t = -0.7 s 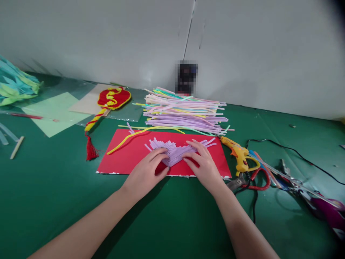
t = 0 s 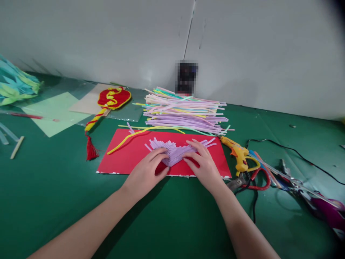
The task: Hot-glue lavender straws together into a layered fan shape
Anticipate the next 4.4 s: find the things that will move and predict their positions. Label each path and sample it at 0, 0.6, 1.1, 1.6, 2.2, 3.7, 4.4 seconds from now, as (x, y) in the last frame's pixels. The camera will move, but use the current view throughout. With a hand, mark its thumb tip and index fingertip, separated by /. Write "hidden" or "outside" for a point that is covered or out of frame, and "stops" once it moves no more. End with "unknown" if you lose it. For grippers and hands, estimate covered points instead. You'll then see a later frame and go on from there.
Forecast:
left hand: (167, 167)/(170, 160) (167, 167)/(170, 159) (167, 167)/(170, 159) (167, 166)/(171, 160) (167, 167)/(171, 160) (167, 166)/(171, 159) (162, 161)/(169, 151)
right hand: (187, 158)/(183, 157) (187, 158)/(182, 157) (187, 158)/(182, 157) (190, 156)/(185, 155) (194, 154)/(189, 153) (177, 163)/(171, 162) (187, 157)/(183, 155)

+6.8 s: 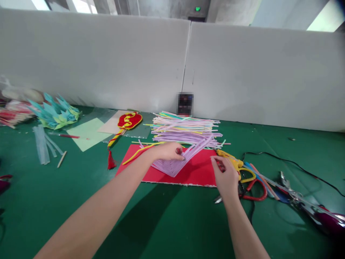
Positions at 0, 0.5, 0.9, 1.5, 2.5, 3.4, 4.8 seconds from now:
lavender straw fan: (174, 164) (174, 154) (179, 157) (181, 156) (177, 160) (184, 161) (181, 166)
left hand: (184, 159)/(180, 157) (175, 143)/(175, 142) (174, 147)/(169, 146) (173, 146)/(170, 148) (164, 151)/(163, 153) (182, 151)/(184, 147) (182, 157)/(182, 158)
right hand: (213, 159)/(212, 159) (212, 159)/(211, 159) (197, 163)/(191, 169) (190, 167)/(194, 176) (189, 168)/(188, 173) (192, 165)/(190, 169) (196, 164)/(195, 165)

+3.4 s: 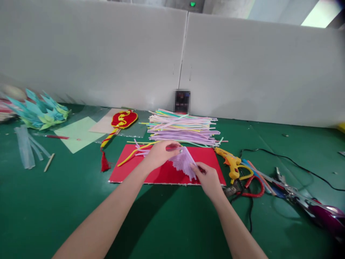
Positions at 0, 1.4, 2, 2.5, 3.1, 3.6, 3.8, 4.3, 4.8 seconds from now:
lavender straw fan: (182, 160) (180, 166) (180, 165) (180, 166) (181, 166) (180, 164) (180, 164) (181, 166) (184, 168)
left hand: (181, 150)/(182, 147) (181, 156)/(180, 158) (181, 156)/(180, 157) (180, 154)/(178, 152) (179, 155)/(179, 152) (179, 154)/(179, 152) (180, 154)/(179, 153) (183, 157)/(181, 157) (185, 157)/(183, 158)
right hand: (191, 165)/(188, 168) (196, 163)/(194, 164) (196, 163)/(195, 165) (196, 163)/(195, 165) (196, 163)/(195, 164) (194, 164)/(192, 164) (195, 164)/(193, 166) (198, 161)/(197, 163) (196, 164)/(192, 162)

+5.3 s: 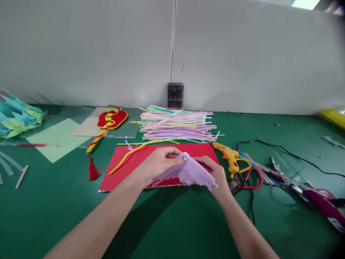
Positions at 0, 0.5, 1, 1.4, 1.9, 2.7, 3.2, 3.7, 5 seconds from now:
lavender straw fan: (187, 170) (187, 171) (187, 169) (182, 157) (178, 151) (181, 155) stops
yellow hot glue gun: (229, 155) (229, 155) (229, 155) (229, 154) (229, 148) (213, 146) stops
left hand: (188, 159)/(185, 160) (188, 162)/(186, 161) (187, 167)/(189, 161) (181, 154)/(182, 147) (175, 151)/(178, 140) (179, 154)/(182, 142) stops
right hand: (195, 170)/(190, 161) (195, 167)/(191, 163) (202, 159)/(199, 154) (233, 154)/(236, 155) (231, 152)/(231, 156) (208, 157)/(213, 152) stops

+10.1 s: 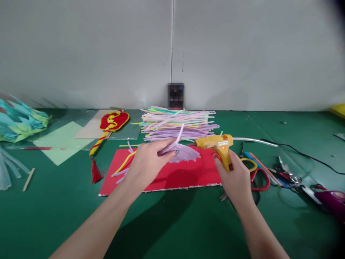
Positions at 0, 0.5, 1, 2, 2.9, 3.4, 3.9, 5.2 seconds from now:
left hand: (174, 151)/(178, 140) (174, 151)/(178, 139) (171, 149)/(174, 136) (168, 147)/(171, 133) (169, 147)/(173, 135) (169, 147)/(172, 133) (167, 146)/(170, 133) (170, 148)/(172, 136)

